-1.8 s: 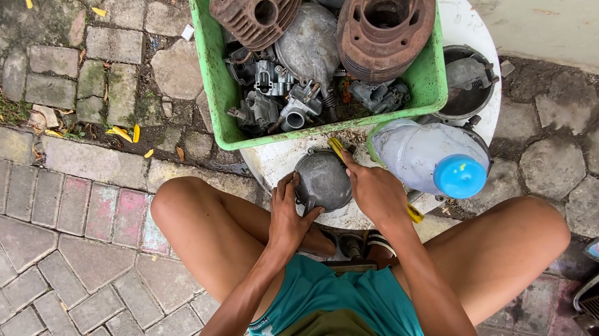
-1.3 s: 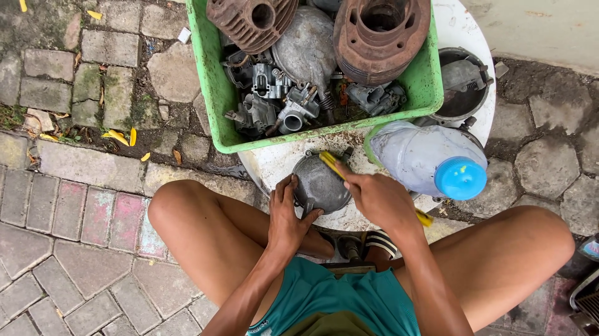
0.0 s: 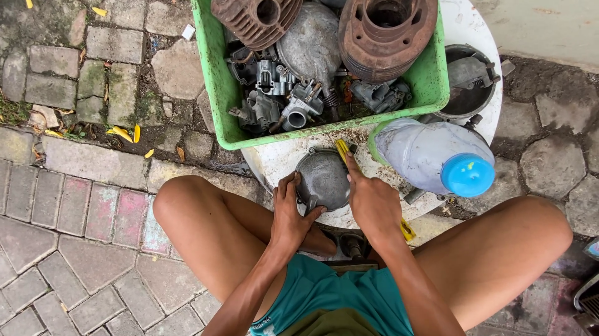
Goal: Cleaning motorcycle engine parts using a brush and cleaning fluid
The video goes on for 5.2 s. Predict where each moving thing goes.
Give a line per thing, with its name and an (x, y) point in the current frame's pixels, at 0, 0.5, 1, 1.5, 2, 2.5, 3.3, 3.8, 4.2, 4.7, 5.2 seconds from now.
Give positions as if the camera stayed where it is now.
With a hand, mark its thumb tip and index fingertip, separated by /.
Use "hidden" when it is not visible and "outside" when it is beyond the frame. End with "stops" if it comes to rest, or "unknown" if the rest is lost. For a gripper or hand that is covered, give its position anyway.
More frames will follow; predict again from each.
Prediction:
yellow-handled brush: (369, 189) (373, 200) (375, 207) (373, 200) (355, 219) (346, 229) (345, 241) (349, 237) (349, 238) (344, 219) (339, 207)
right hand: (354, 181)/(349, 163) (354, 191)/(353, 173) (359, 199)/(357, 180) (357, 192)/(351, 174) (335, 214)/(324, 192) (336, 229)/(333, 197) (339, 240)/(345, 211) (344, 230)/(351, 200) (341, 234)/(356, 203) (331, 214)/(333, 182) (327, 200)/(328, 172)

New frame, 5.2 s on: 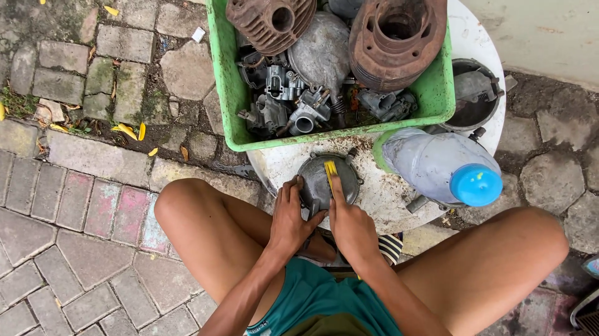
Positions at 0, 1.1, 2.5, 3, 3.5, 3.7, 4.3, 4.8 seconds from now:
yellow-handled brush: (343, 213) (324, 203) (337, 201) (341, 205) (347, 210) (346, 244) (343, 230) (339, 237)
right hand: (331, 205)/(334, 177) (316, 204)/(316, 174) (330, 195)/(335, 176) (336, 197)/(345, 168) (342, 201)/(354, 173) (339, 237)/(350, 208) (334, 219)/(349, 192) (332, 232)/(345, 202)

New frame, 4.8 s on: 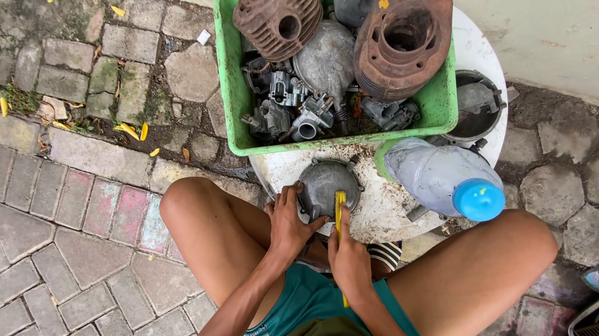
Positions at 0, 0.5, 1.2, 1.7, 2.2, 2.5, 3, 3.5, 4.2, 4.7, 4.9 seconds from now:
yellow-handled brush: (339, 241) (337, 241) (348, 203) (344, 205) (343, 206) (345, 248) (344, 245) (351, 240) (362, 208) (353, 223) (349, 231)
right hand: (331, 236)/(345, 206) (333, 231)/(342, 205) (338, 193)/(346, 176) (335, 192)/(348, 163) (334, 192)/(348, 165) (336, 238)/(347, 212) (338, 234)/(347, 207) (343, 225)/(354, 199) (349, 199)/(353, 172) (341, 215)/(342, 190) (336, 221)/(335, 194)

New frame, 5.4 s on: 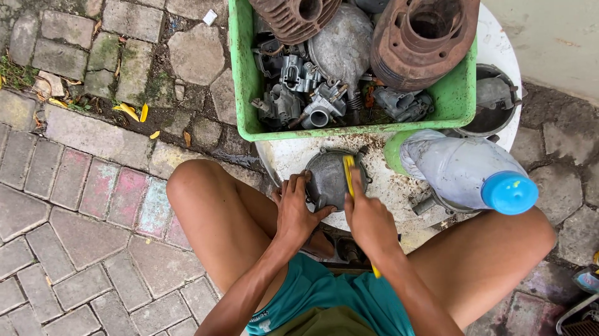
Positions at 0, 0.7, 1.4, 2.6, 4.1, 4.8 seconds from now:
yellow-handled brush: (357, 211) (358, 192) (361, 233) (351, 219) (355, 212) (362, 232)
left hand: (333, 209)/(311, 181) (334, 211)/(311, 179) (332, 209)/(310, 178) (332, 211)/(310, 180) (325, 215)/(297, 179) (334, 210)/(313, 169)
right hand: (345, 199)/(349, 179) (350, 181)/(358, 159) (351, 219)/(363, 189) (341, 204)/(347, 190) (332, 207)/(321, 187) (346, 224)/(348, 192)

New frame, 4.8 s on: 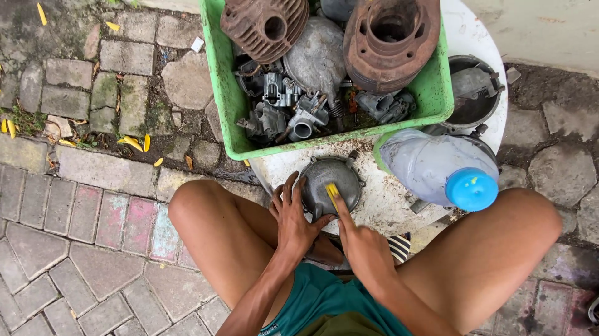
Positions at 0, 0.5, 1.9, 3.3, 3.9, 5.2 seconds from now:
yellow-handled brush: (358, 235) (355, 229) (370, 227) (346, 235) (376, 187) (376, 187)
round grey metal engine cover: (330, 188) (329, 187) (330, 187) (322, 182) (321, 183) (309, 192)
left hand: (329, 216)/(304, 178) (332, 215)/(304, 175) (335, 219)/(306, 175) (325, 210)/(303, 171) (320, 200)/(292, 178) (313, 217)/(275, 188)
right hand: (342, 228)/(339, 197) (345, 217)/(349, 188) (358, 213)/(367, 191) (335, 231)/(347, 198) (329, 206)/(353, 186) (327, 202)/(341, 183)

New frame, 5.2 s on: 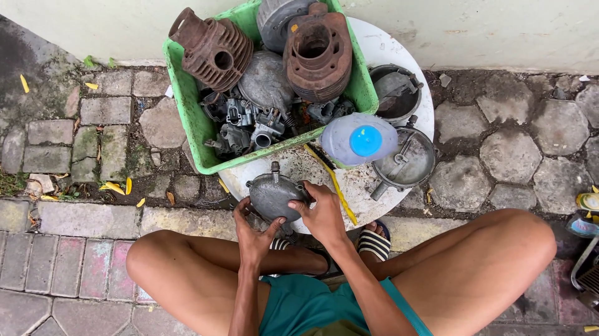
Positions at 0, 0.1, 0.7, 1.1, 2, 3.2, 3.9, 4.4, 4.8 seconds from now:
round grey metal engine cover: (277, 197) (278, 200) (353, 225) (413, 163) (404, 152) (409, 145) stops
left hand: (284, 220)/(247, 200) (286, 223)/(248, 202) (345, 246)/(323, 221) (406, 193)/(390, 164) (402, 179)/(389, 159) (348, 206)/(341, 193) (212, 114)/(220, 121) (246, 104)/(249, 109) (251, 102)/(257, 105)
right hand: (291, 201)/(302, 183) (294, 205)/(305, 187) (376, 238)/(390, 218) (444, 163)/(451, 156) (432, 142)/(440, 142) (431, 160)/(455, 139) (264, 183)/(262, 167) (255, 113)/(284, 90) (256, 108)/(285, 84)

